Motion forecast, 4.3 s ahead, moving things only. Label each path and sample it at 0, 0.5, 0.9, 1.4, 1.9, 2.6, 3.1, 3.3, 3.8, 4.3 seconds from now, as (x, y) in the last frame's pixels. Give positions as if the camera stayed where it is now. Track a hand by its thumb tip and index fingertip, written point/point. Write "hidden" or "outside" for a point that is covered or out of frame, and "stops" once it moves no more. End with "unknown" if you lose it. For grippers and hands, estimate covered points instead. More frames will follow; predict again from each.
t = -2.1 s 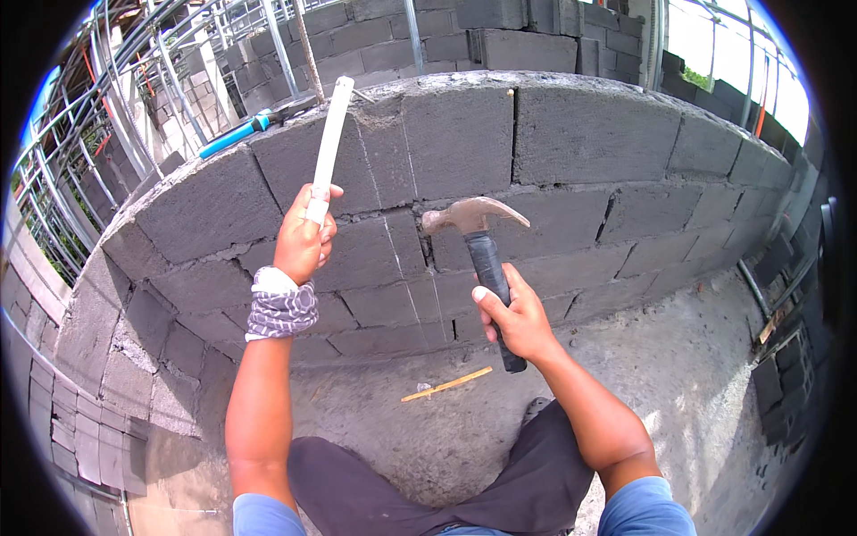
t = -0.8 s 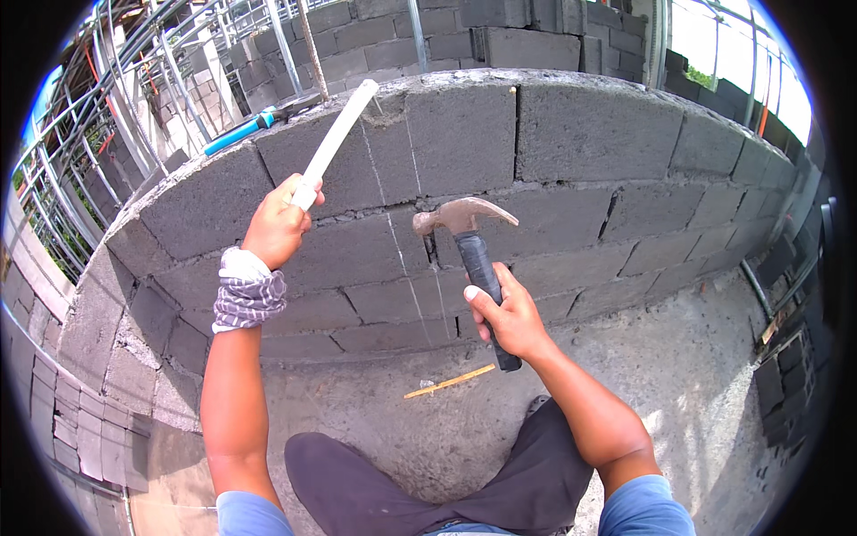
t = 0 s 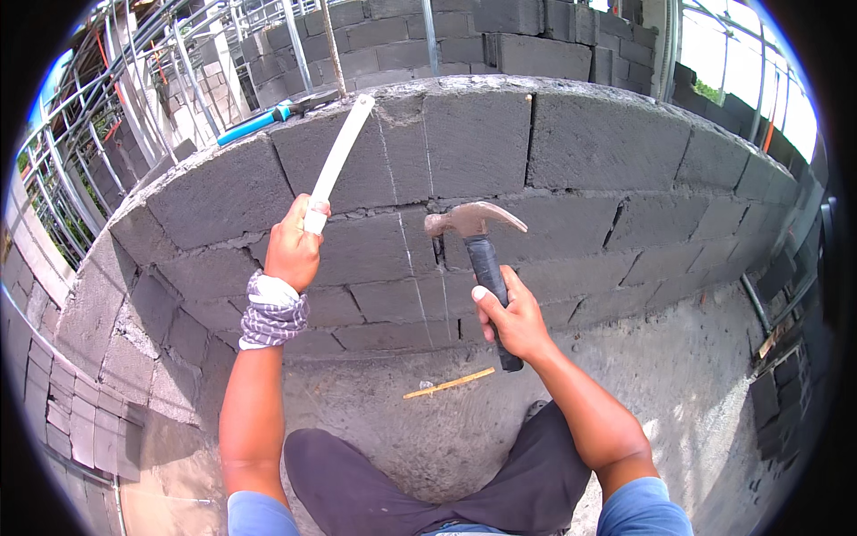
claw hammer with black grip: (482, 256) (493, 239) (473, 160) (490, 166) (460, 153) (494, 185) (502, 190) (510, 197) (524, 197) (483, 185)
white plastic pipe with a nail through its tip: (339, 161) (385, 175) (405, 176) (407, 171) (407, 172) (407, 172) (407, 171) (400, 170) (414, 183) (409, 180)
left hand: (319, 203)/(322, 216) (373, 214)/(368, 216) (396, 212)/(388, 215) (399, 209)/(392, 214) (401, 212)/(390, 218) (392, 213)/(382, 211) (404, 216)/(398, 218) (394, 214)/(388, 215) (397, 222)/(392, 216) (396, 221)/(393, 221)
right hand: (473, 289)/(480, 286) (485, 270)/(501, 235) (470, 192)/(485, 165) (463, 196)/(479, 163) (455, 196)/(474, 171) (474, 220)/(493, 205) (482, 221)/(498, 215) (485, 226)/(498, 215) (494, 226)/(504, 211) (459, 221)/(482, 200)

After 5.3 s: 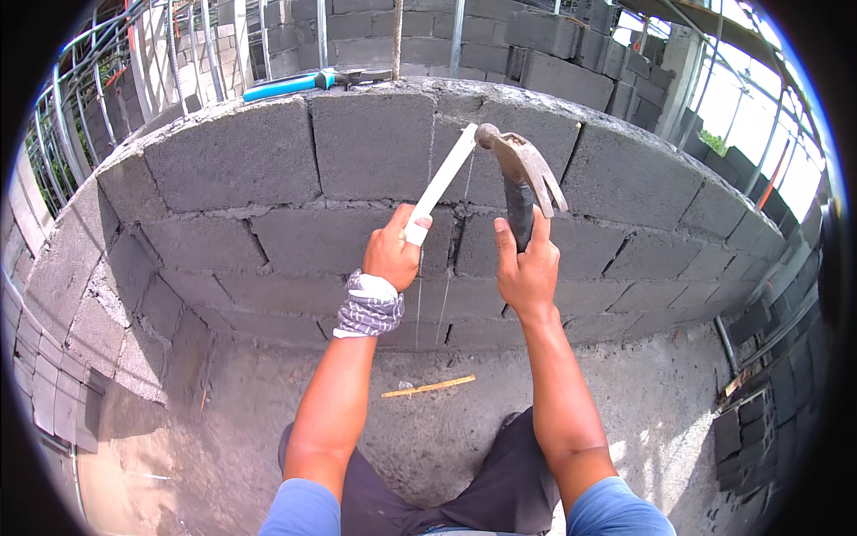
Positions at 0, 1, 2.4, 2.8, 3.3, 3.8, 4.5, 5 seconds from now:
claw hammer with black grip: (518, 196) (501, 191) (526, 245) (536, 255) (507, 206) (559, 239) (543, 237) (515, 265)
right hand: (500, 222)/(525, 203) (491, 228)/(509, 211) (494, 253)/(513, 229) (485, 251)/(510, 220) (491, 235)/(510, 216) (503, 240)/(525, 218) (496, 238)/(519, 218) (497, 302)/(499, 297)

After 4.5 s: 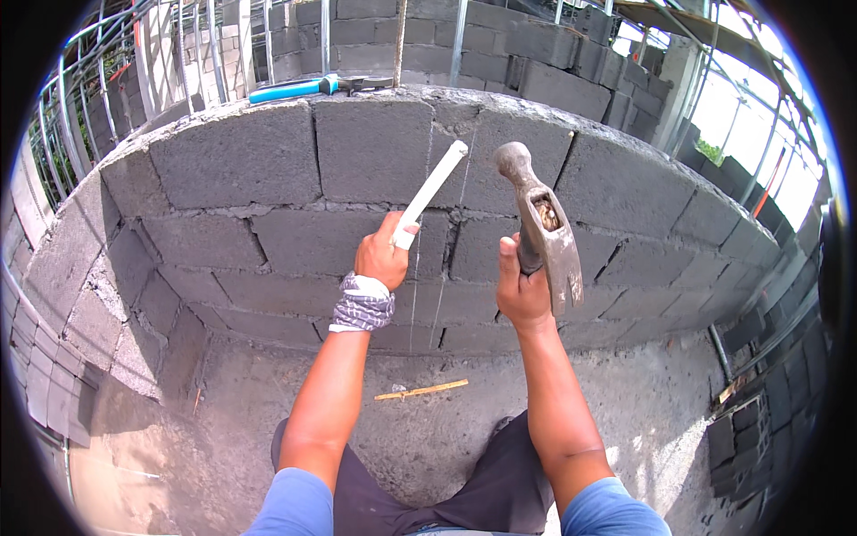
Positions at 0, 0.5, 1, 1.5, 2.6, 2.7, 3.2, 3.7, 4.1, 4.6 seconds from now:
claw hammer with black grip: (534, 241) (508, 268) (465, 403) (462, 439) (461, 436) (460, 438) (453, 414) (490, 175) (500, 183) (506, 178)
white plastic pipe with a nail through its tip: (428, 190) (427, 191) (409, 191) (392, 62) (389, 151) (406, 178) (392, 179) (276, 137) (188, 147) (199, 136)
left hand: (411, 224)/(405, 218) (409, 222)/(404, 220) (398, 223)/(396, 223) (354, 102)/(365, 120) (361, 176)/(363, 207) (369, 196)/(367, 225) (372, 212)/(371, 220) (277, 183)/(306, 190) (193, 186)/(244, 177) (204, 181)/(253, 176)
right hand: (489, 242)/(512, 223) (490, 304)/(492, 299) (489, 419)/(488, 400) (483, 447)/(476, 431) (482, 446)/(476, 430) (482, 446)/(475, 431) (476, 427)/(475, 402) (503, 205)/(512, 174) (515, 206)/(520, 179) (507, 200)/(517, 176)

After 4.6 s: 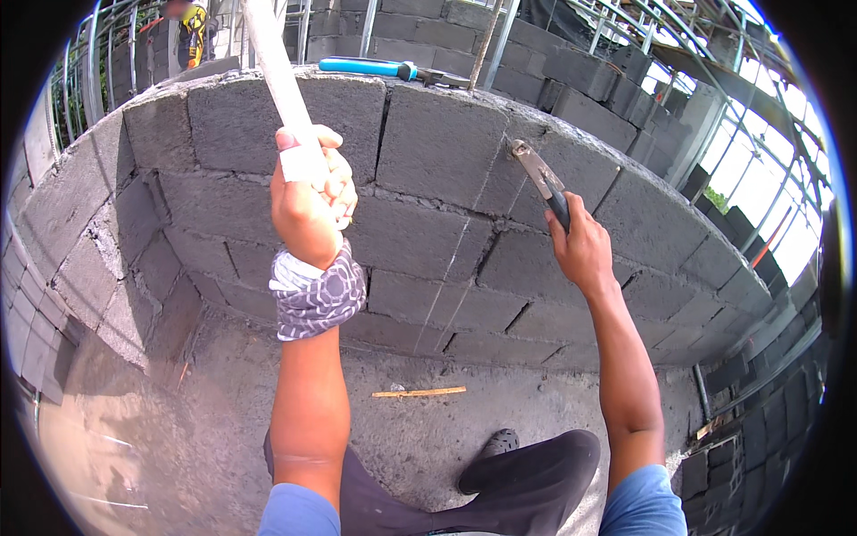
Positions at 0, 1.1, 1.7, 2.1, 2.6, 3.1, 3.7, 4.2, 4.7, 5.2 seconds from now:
claw hammer with black grip: (554, 197) (539, 194) (547, 198) (533, 205) (579, 240) (549, 221) (554, 226) (593, 222) (622, 222) (615, 216)
white plastic pipe with a nail through its tip: (281, 83) (281, 85) (290, 84) (371, 96) (473, 193) (477, 195) (478, 191) (485, 186) (474, 178) (478, 192)
left hand: (277, 133)/(330, 143) (276, 130)/(332, 141) (284, 131)/(340, 141) (353, 149)/(390, 171) (451, 222)/(436, 223) (454, 224)/(441, 226) (460, 220)/(449, 223) (465, 215)/(454, 213) (457, 216)/(446, 222) (454, 226)/(445, 226)
right hand: (552, 218)/(565, 198) (534, 219)/(550, 208) (536, 223)/(553, 212) (527, 229)/(543, 218) (569, 255)/(562, 250) (538, 236)/(552, 218) (540, 241)/(548, 228) (574, 250)/(571, 228) (609, 241)/(592, 229) (606, 235)/(584, 228)

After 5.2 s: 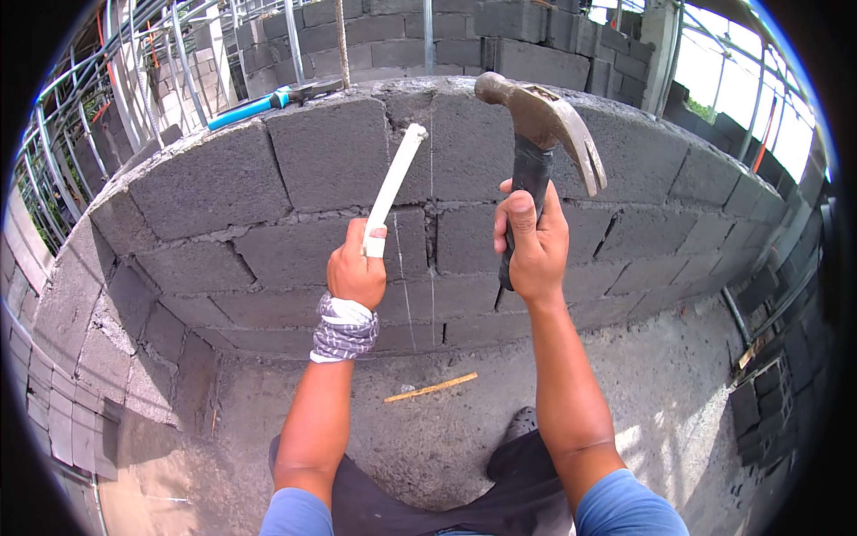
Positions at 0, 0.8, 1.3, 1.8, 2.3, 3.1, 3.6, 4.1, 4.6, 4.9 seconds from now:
claw hammer with black grip: (532, 163) (432, 169) (430, 166) (436, 166) (448, 159) (429, 170) (451, 329) (487, 396) (519, 393) (494, 332)
white plastic pipe with a nail through its tip: (392, 185) (241, 180) (260, 174) (263, 173) (258, 172) (274, 171) (348, 169) (406, 202) (417, 191) (423, 182)
left hand: (376, 228)/(371, 230) (254, 221)/(271, 219) (271, 217)/(288, 218) (274, 216)/(293, 218) (272, 216)/(291, 218) (279, 214)/(300, 215) (337, 216)/(350, 223) (384, 237)/(377, 235) (393, 226)/(385, 231) (401, 218)/(393, 222)
right hand: (520, 192)/(502, 188) (421, 195)/(444, 181) (424, 189)/(448, 180) (424, 190)/(445, 179) (426, 185)/(453, 168) (417, 195)/(440, 186) (472, 343)/(473, 329) (514, 401)/(512, 397) (536, 396)/(540, 392) (506, 359)/(508, 349)

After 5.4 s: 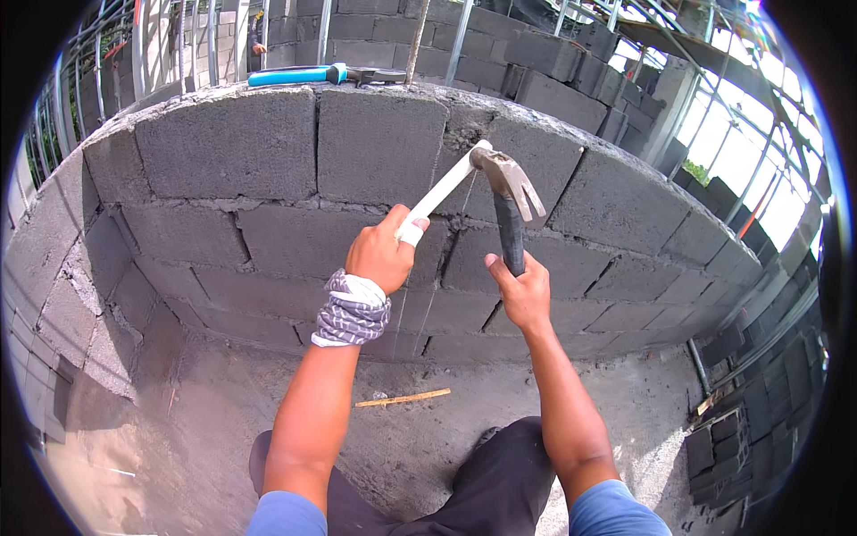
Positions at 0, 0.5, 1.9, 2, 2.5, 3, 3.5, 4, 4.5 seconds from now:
claw hammer with black grip: (506, 210) (575, 286) (547, 246) (548, 246) (423, 263) (430, 225) (397, 255) (417, 226) (558, 236)
white plastic pipe with a nail through its tip: (443, 189) (453, 198) (445, 192) (421, 171) (377, 183) (359, 189) (363, 184) (362, 185) (409, 173)
left hand: (417, 221)/(408, 227) (427, 227)/(418, 227) (419, 220)/(407, 214) (401, 208)/(384, 199) (365, 232)/(355, 227) (353, 226)/(347, 225) (353, 236)/(351, 214) (361, 220)/(352, 228) (390, 207)/(387, 196)
right hand: (494, 261)/(508, 281) (521, 289)/(532, 302) (505, 273)/(514, 295) (506, 273)/(512, 296) (421, 290)/(453, 282) (428, 262)/(452, 260) (423, 252)/(449, 253) (416, 261)/(439, 270) (551, 276)/(508, 285)

